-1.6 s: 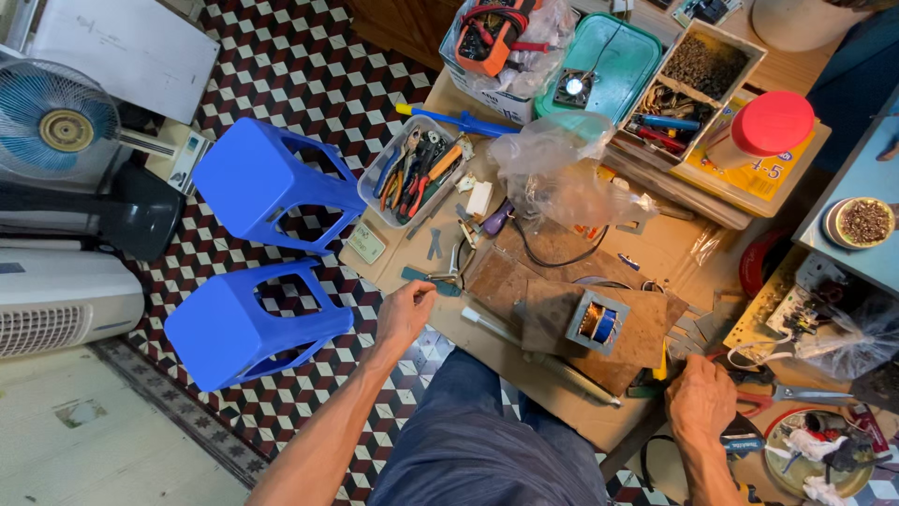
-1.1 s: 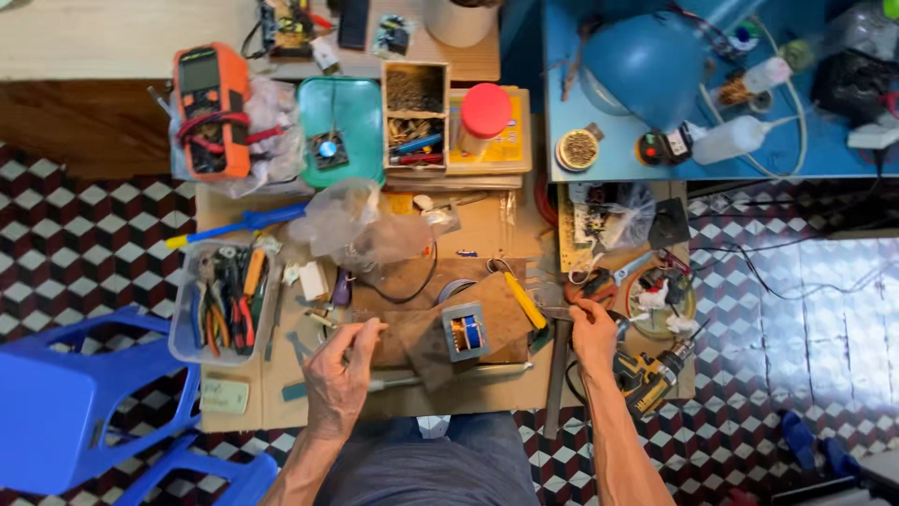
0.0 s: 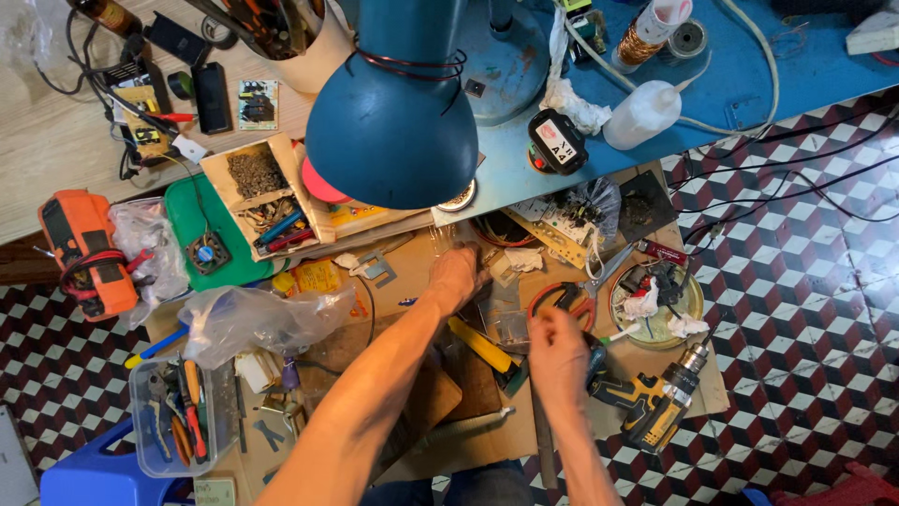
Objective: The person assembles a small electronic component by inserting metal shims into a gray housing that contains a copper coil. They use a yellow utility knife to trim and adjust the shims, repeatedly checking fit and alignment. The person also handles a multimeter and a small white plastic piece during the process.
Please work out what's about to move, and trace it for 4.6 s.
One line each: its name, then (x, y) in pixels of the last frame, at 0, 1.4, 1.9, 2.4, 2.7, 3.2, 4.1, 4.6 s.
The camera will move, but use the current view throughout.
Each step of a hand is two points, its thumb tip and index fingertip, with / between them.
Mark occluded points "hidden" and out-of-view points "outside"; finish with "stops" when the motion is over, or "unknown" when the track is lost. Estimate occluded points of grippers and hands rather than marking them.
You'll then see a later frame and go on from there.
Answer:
yellow utility knife: (480, 346) (480, 346) (480, 346) (478, 312) (510, 357) (461, 406) (437, 375) (438, 343)
E-shaped metal shim: hidden (480, 352) (390, 386) (338, 428) (370, 372) (379, 327) (403, 309) (406, 310)
left hand: (486, 274)/(474, 253) (450, 341)/(465, 332) (364, 401)/(383, 367) (296, 456)/(326, 408) (353, 397)/(346, 352) (354, 333)/(376, 297) (390, 316)/(396, 285) (394, 318)/(404, 302)
right hand: (536, 323)/(544, 314) (507, 368)/(506, 363) (506, 388)/(486, 375) (494, 338)/(504, 329) (512, 363)/(519, 335) (456, 440)/(469, 380) (437, 389)/(438, 345) (451, 367)/(450, 331)

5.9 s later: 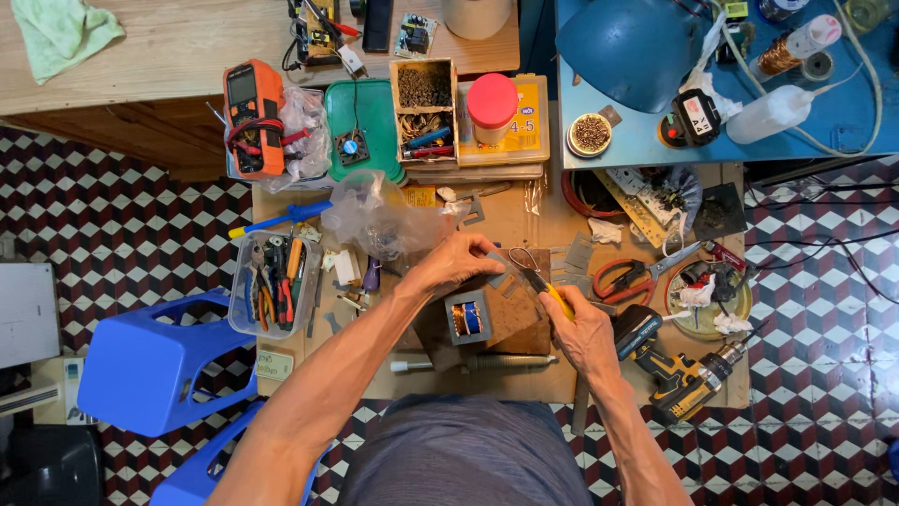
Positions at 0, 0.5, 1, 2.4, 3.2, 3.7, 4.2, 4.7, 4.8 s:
yellow utility knife: (555, 298) (547, 295) (551, 291) (555, 300) (587, 291) (557, 289) stops
E-shaped metal shim: (500, 267) (496, 266) (499, 269) (498, 272) (502, 255) (500, 289) (500, 302) (488, 309) (485, 310)
left hand: (499, 268)/(495, 260) (498, 268)/(495, 261) (499, 270)/(494, 263) (504, 268)/(493, 267) (490, 244)/(493, 254) (491, 269)/(501, 254) (457, 346)/(447, 289) (466, 346)/(459, 292) (465, 343)/(458, 290)
right hand: (545, 298)/(549, 298) (538, 299)/(543, 297) (540, 298)/(545, 296) (544, 307)/(552, 305) (580, 300)/(580, 306) (522, 285)/(517, 278) (516, 308)/(511, 302) (503, 310)/(498, 305) (502, 310)/(497, 306)

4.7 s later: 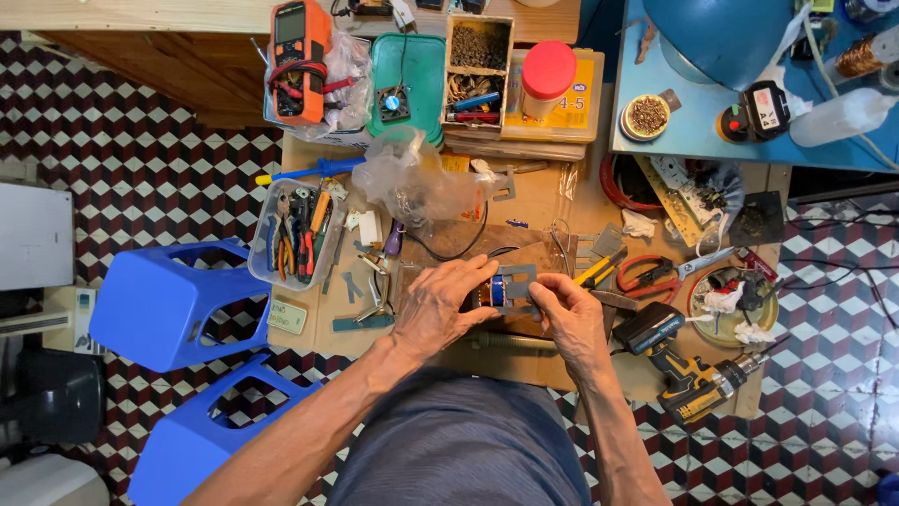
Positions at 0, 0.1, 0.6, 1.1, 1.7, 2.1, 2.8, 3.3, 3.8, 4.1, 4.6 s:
E-shaped metal shim: hidden hidden hidden hidden hidden hidden (604, 228) (625, 229) (623, 250) (587, 264) (523, 218)
E-shaped metal shim: hidden hidden hidden hidden hidden hidden (604, 228) (625, 229) (623, 250) (590, 265) (594, 262)
left hand: (492, 318)/(492, 262) (492, 315)/(491, 260) (491, 315)/(490, 262) (482, 321)/(490, 252) (474, 321)/(489, 253) (477, 315)/(491, 257) (483, 315)/(480, 255) (484, 312)/(479, 255) (508, 315)/(478, 229) (552, 258)/(554, 251) (502, 224)/(518, 211)
right hand: (533, 287)/(527, 281) (532, 286)/(526, 283) (525, 287)/(520, 283) (516, 290)/(514, 286) (495, 328)/(511, 288) (512, 327)/(517, 286) (590, 237)/(621, 229) (629, 233)/(642, 224) (647, 252)/(655, 237) (615, 270)/(627, 241) (618, 270)/(630, 248)

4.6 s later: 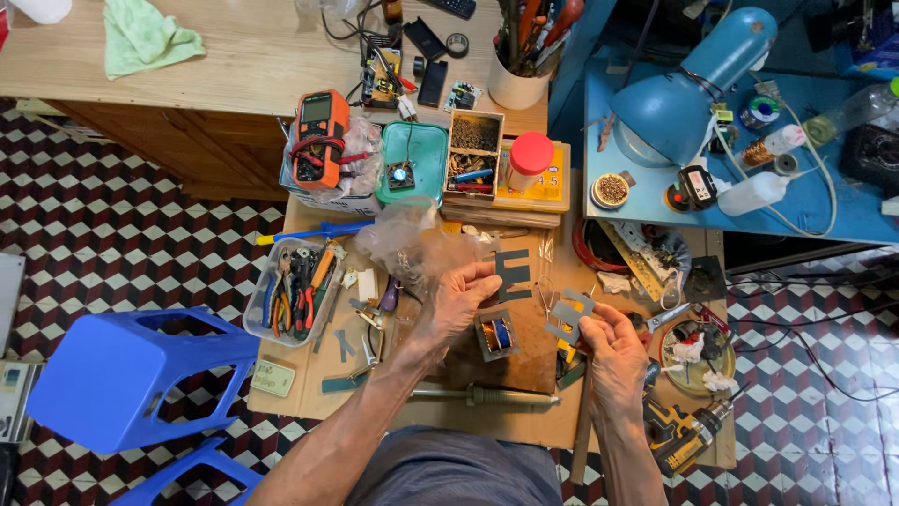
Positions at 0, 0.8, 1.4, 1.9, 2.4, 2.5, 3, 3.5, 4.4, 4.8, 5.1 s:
E-shaped metal shim: (513, 274) (500, 276) (529, 310) stops
E-shaped metal shim: (567, 315) (562, 322) (584, 342) (550, 298) (444, 343) (451, 342) (466, 336) (469, 336) stops
left hand: (496, 278)/(507, 270) (490, 282)/(488, 278) (519, 304)/(521, 300) (526, 291)/(526, 279) (430, 345)/(439, 340) (439, 345)/(443, 342) (454, 337)/(456, 333) (458, 338)/(460, 334) (459, 333)/(462, 333) stops
right hand: (588, 320)/(594, 304) (583, 332)/(589, 315) (605, 353)/(610, 337) (563, 315)/(581, 291) (499, 365)/(508, 326) (504, 366)/(515, 308) (493, 356)/(485, 299) stops

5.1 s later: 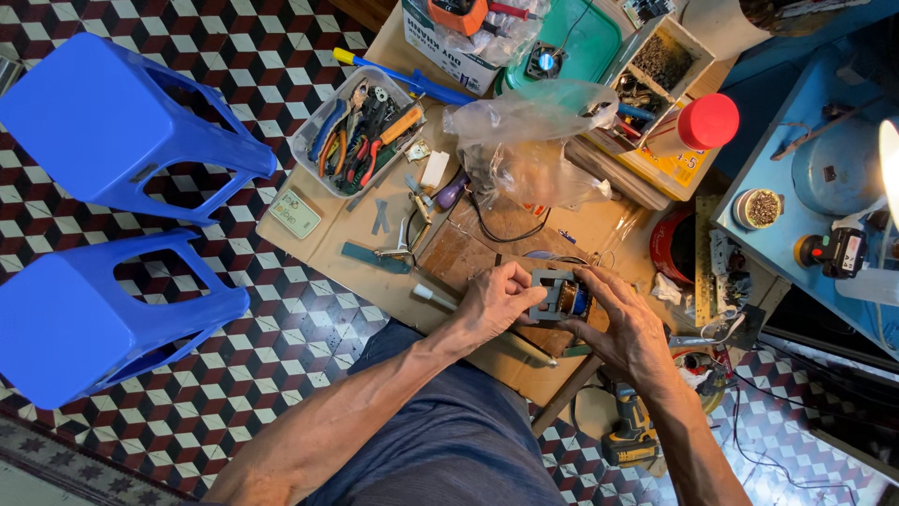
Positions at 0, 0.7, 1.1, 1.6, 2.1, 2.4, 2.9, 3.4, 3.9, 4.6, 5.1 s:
gray transformer with copper coil: (567, 298) (567, 297) (562, 298) (563, 296) (567, 301) (562, 301) (561, 304) (565, 299) (549, 296) (532, 292) (540, 296)
E-shaped metal shim: hidden hidden hidden hidden hidden hidden hidden hidden hidden (622, 305) (655, 321)
left hand: (542, 289)/(532, 286) (547, 286)/(546, 280) (543, 295)/(535, 262) (540, 319)/(557, 262) (540, 328)/(569, 265) (528, 308)/(598, 270) (535, 303)/(580, 277) (552, 316)/(580, 270) (536, 314)/(569, 266) (524, 310)/(552, 263) (526, 304)/(565, 269)
right hand: (565, 328)/(582, 270) (564, 326)/(583, 268) (558, 330)/(589, 267) (551, 326)/(588, 292) (544, 312)/(596, 298) (542, 322)/(596, 307) (554, 335)/(595, 307) (595, 375)/(615, 367) (606, 315)/(612, 308) (628, 300)/(624, 305) (667, 336)/(659, 325)

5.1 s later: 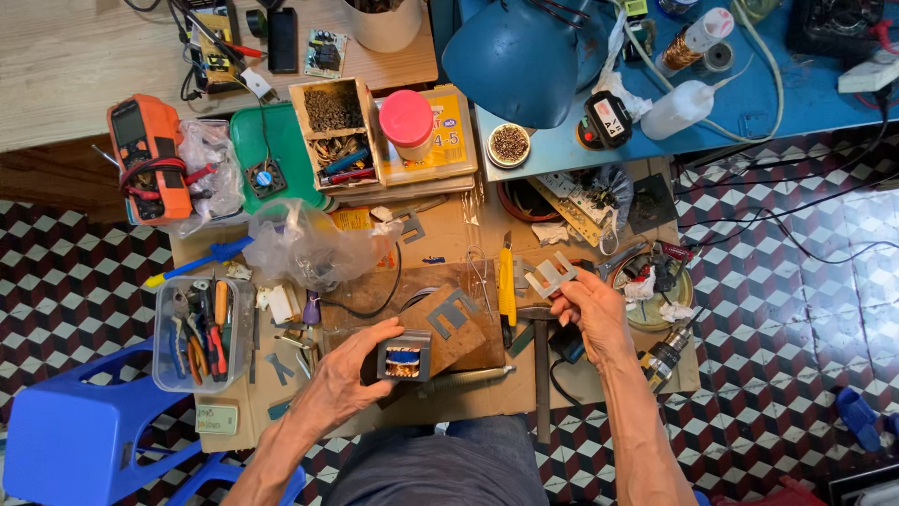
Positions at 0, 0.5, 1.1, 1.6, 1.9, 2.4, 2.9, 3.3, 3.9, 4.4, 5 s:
E-shaped metal shim: (551, 275) (565, 306) (458, 335) (436, 328) (428, 331) (422, 335) stops
left hand: (388, 382)/(396, 328) (438, 396)/(374, 335) (411, 376)/(396, 312) (419, 373)/(395, 329) (415, 371)/(394, 330) (414, 368)/(394, 327) (416, 370)/(396, 329) (416, 369)/(395, 328) (417, 373)/(395, 330) (417, 378)/(389, 326) (422, 379)/(387, 326)
right hand: (566, 283)/(561, 273) (570, 326)/(575, 306) (482, 329)/(473, 313) (461, 328)/(450, 311) (448, 330)/(441, 313) (436, 336)/(430, 321) (434, 333)/(428, 317) (436, 339)/(431, 319) (432, 336)/(430, 319) (439, 335)/(434, 322) (437, 351)/(436, 319)

